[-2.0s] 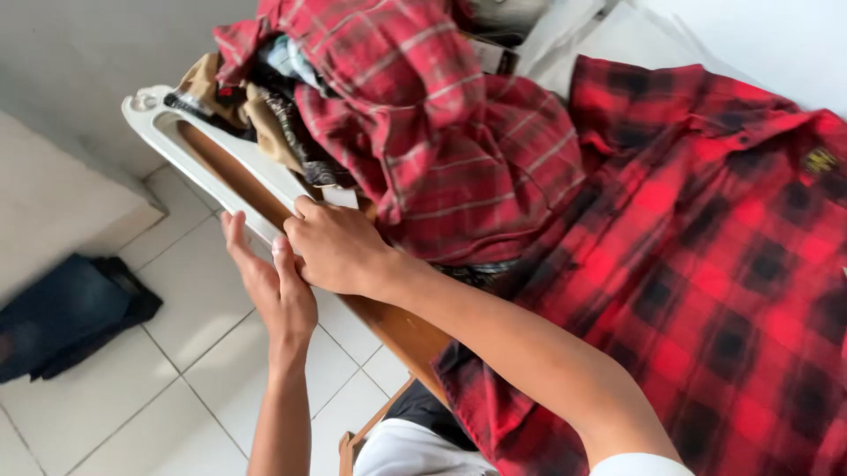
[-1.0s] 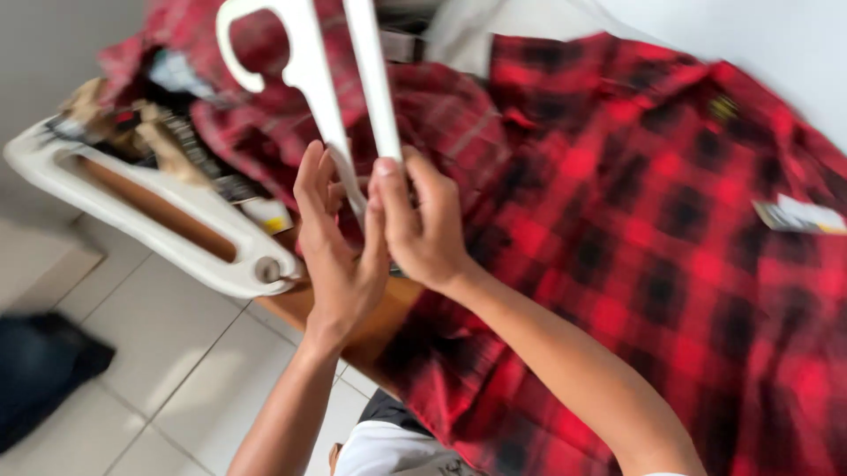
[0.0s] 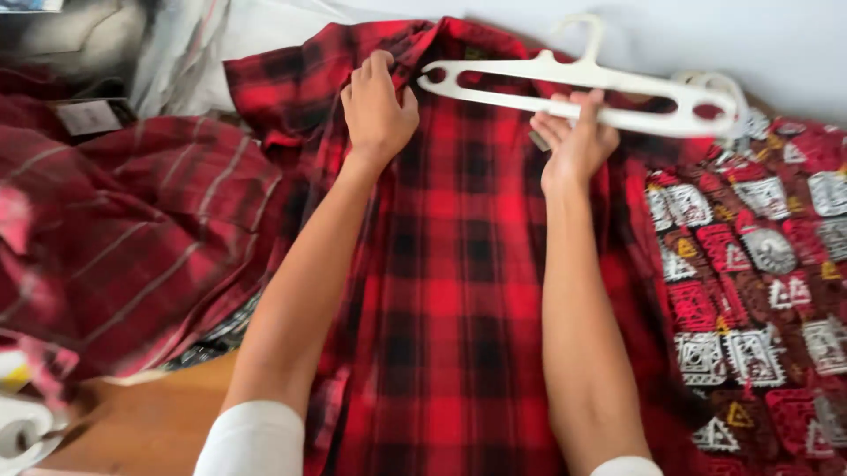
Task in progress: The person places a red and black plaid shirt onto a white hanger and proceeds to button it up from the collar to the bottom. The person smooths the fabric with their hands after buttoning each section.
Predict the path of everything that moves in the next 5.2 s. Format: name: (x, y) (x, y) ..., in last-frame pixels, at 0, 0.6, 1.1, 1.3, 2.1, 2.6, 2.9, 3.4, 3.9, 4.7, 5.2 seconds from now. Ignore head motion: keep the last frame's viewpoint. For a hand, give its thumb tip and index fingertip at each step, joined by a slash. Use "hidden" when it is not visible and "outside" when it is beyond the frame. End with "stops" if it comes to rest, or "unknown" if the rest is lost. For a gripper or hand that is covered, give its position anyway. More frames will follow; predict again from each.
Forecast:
white plastic hanger: (578, 90) (532, 83) (522, 63) (524, 59) (533, 59) (508, 51) (502, 54) (513, 30) (524, 31) (513, 44) (531, 25)
red and black plaid shirt: (463, 251) (468, 226) (472, 228) (466, 235) (460, 242) (463, 222) (462, 227) (464, 215) stops
left hand: (406, 93)/(393, 66) (450, 69)/(448, 65) (474, 73)/(469, 55) (470, 96)/(462, 75) (462, 41)/(458, 23) (428, 25)/(448, 21) (426, 26)/(443, 21) (435, 30)/(441, 18) (451, 24)/(455, 10) (462, 11)/(452, 3) (460, 13)/(440, 0)
right hand: (597, 90)/(571, 100) (532, 107)/(520, 96) (521, 88)/(518, 76) (523, 89)/(516, 78) (516, 99)/(520, 82) (592, 107)/(587, 96) (647, 55)/(601, 66) (548, 46)/(507, 74) (604, 18)/(604, 12) (546, 61)/(569, 82) (557, 37)/(607, 54)

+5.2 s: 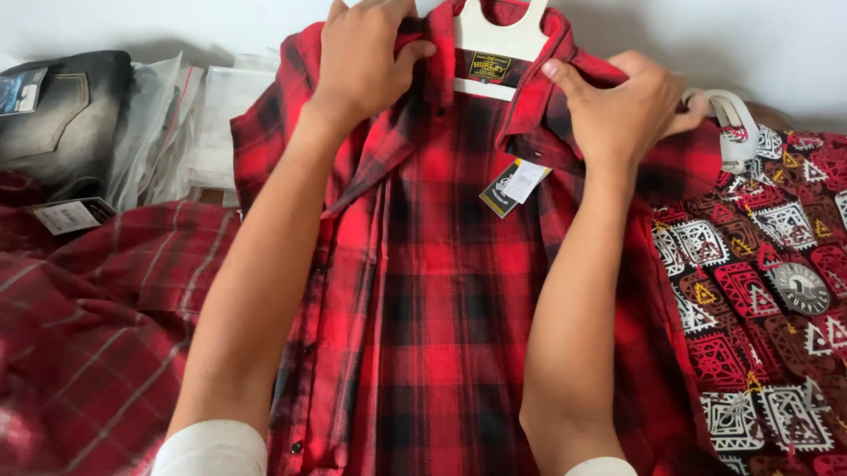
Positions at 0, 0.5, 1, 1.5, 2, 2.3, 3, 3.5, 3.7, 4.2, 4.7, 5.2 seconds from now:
white plastic hanger: (511, 50) (510, 56) (521, 81) (520, 78) (509, 77) (511, 72) (505, 67) (512, 64) (509, 57) (488, 73) (502, 89) (503, 102)
red and black plaid shirt: (457, 264) (451, 271) (450, 277) (454, 277) (450, 279) (459, 279) (453, 273) (454, 277) (451, 272) (466, 306) (478, 325) (492, 341)
left hand: (431, 44)/(407, 34) (450, 53)/(419, 40) (469, 62)/(483, 50) (489, 58)/(500, 53) (471, 47)/(470, 49) (479, 47)/(476, 53) (466, 56)/(475, 41) (457, 64)/(419, 46) (434, 86)/(399, 20) (404, 311)/(368, 269) (337, 383)/(287, 352) outside
right hand: (542, 60)/(600, 73) (532, 20)/outside (553, 28)/(564, 29) (545, 19)/(546, 49) (539, 80)/(547, 83) (534, 72)/(554, 82) (543, 74)/(572, 76) (542, 77)/(572, 76) (544, 74)/(578, 68) (525, 79)/(550, 74) (562, 123)/(601, 95) (674, 376)/(691, 358)

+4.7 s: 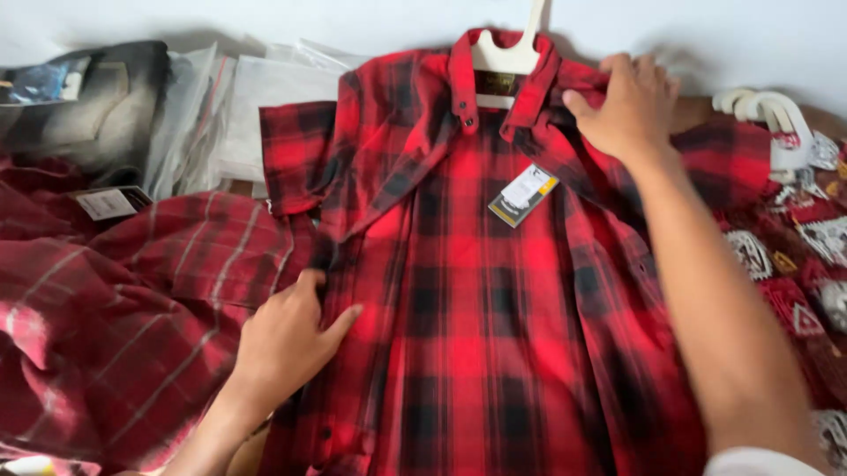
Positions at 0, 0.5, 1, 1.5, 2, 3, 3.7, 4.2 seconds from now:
red and black plaid shirt: (483, 271) (494, 282) (498, 293) (500, 317) (495, 314) (488, 291) (490, 283) (493, 291)
left hand: (359, 309)/(318, 284) (375, 421)/(350, 387) outside outside outside (465, 172)/(449, 151) (489, 84)/(485, 79) (499, 246)/(473, 227)
right hand: (568, 96)/(605, 71) (655, 321)/(674, 309) (698, 381)/(721, 398) outside/(483, 419) outside (505, 168)/(526, 153) (517, 129)/(512, 130) (490, 197)/(490, 180)

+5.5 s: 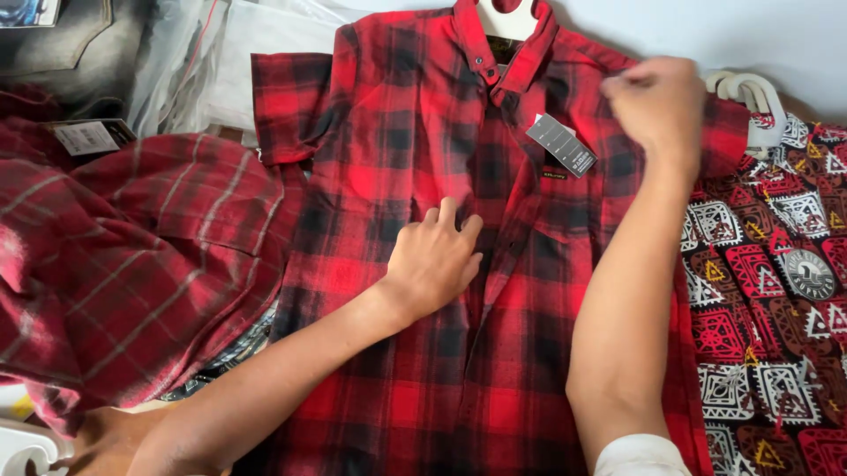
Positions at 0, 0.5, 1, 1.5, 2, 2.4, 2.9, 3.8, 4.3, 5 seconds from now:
red and black plaid shirt: (483, 251) (478, 252) (483, 254) (481, 239) (487, 233) (489, 228) (471, 235) (481, 234) stops
left hand: (479, 258)/(467, 232) (473, 236)/(459, 233) (496, 275)/(481, 258) (505, 295)/(474, 269) (476, 280)/(461, 288) (481, 348)/(452, 325) (466, 81)/(466, 71) (486, 82)/(473, 85) (482, 78)/(475, 81) (494, 73)/(496, 76)
right hand: (608, 87)/(604, 82) (512, 105)/(512, 110) (514, 92)/(495, 80) (527, 39)/(526, 35) (503, 75)/(508, 57) (489, 89)/(494, 65) (493, 80)/(502, 69) (499, 86)/(510, 85) (501, 91)/(506, 89) (499, 77)/(505, 69)

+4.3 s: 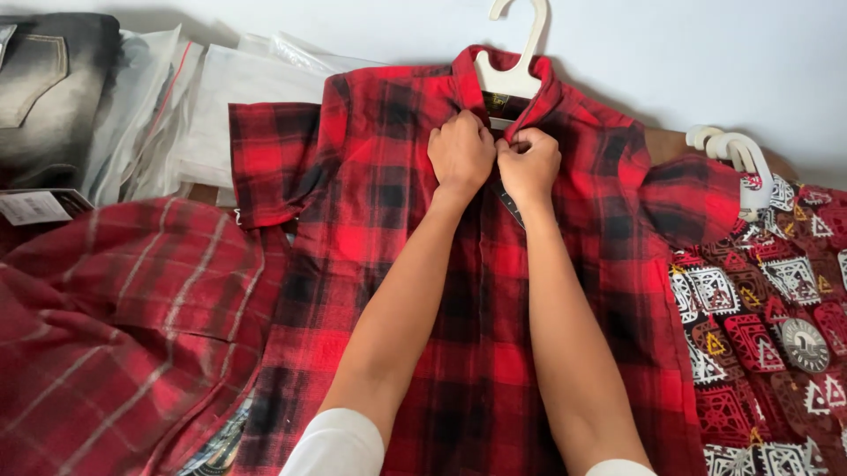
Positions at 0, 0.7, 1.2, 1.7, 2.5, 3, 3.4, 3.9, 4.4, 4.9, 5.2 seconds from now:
left hand: (484, 130)/(477, 132) (496, 126)/(498, 128) (496, 123)/(498, 124) (497, 123)/(500, 123) (501, 132)/(504, 134) (510, 134)/(502, 132) (501, 131)/(500, 127) (496, 132)/(496, 131) (496, 132)/(498, 132) (481, 136)/(469, 132) (479, 141)/(461, 141)
right hand: (502, 143)/(507, 141) (502, 132)/(508, 124) (501, 134)/(507, 124) (499, 134)/(506, 126) (503, 136)/(507, 130) (502, 133)/(504, 128) (511, 144)/(504, 125) (503, 134)/(503, 126) (503, 143)/(502, 133) (492, 189)/(504, 165) (519, 173)/(515, 170)

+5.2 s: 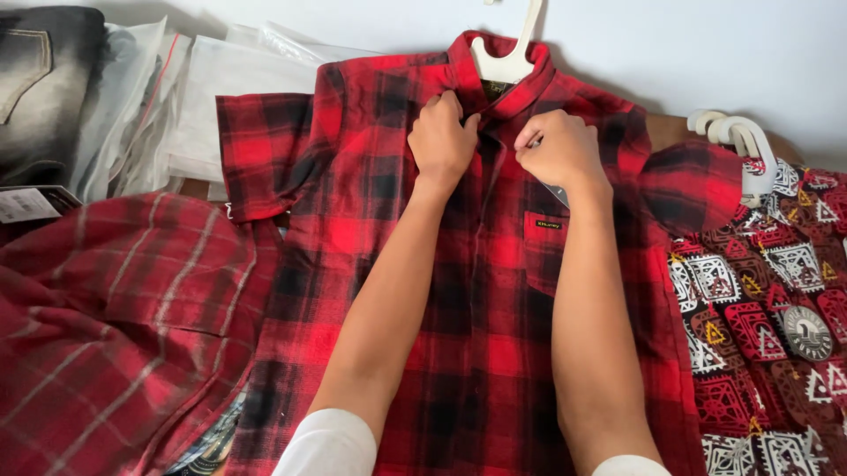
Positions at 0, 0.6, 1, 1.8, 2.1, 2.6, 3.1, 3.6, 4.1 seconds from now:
left hand: (476, 119)/(458, 119) (472, 141)/(482, 142) (469, 142)/(480, 147) (469, 146)/(476, 149) (466, 146)/(477, 148) (468, 145)/(476, 147) (472, 137)/(482, 142) (474, 136)/(482, 137) (479, 131)/(484, 130)
right hand: (519, 152)/(514, 149) (480, 135)/(487, 135) (491, 148)/(493, 142) (499, 167)/(496, 139) (494, 166)/(494, 144) (492, 146)/(495, 135) (492, 141)/(489, 144) (493, 135)/(489, 128) (488, 140)/(490, 128)

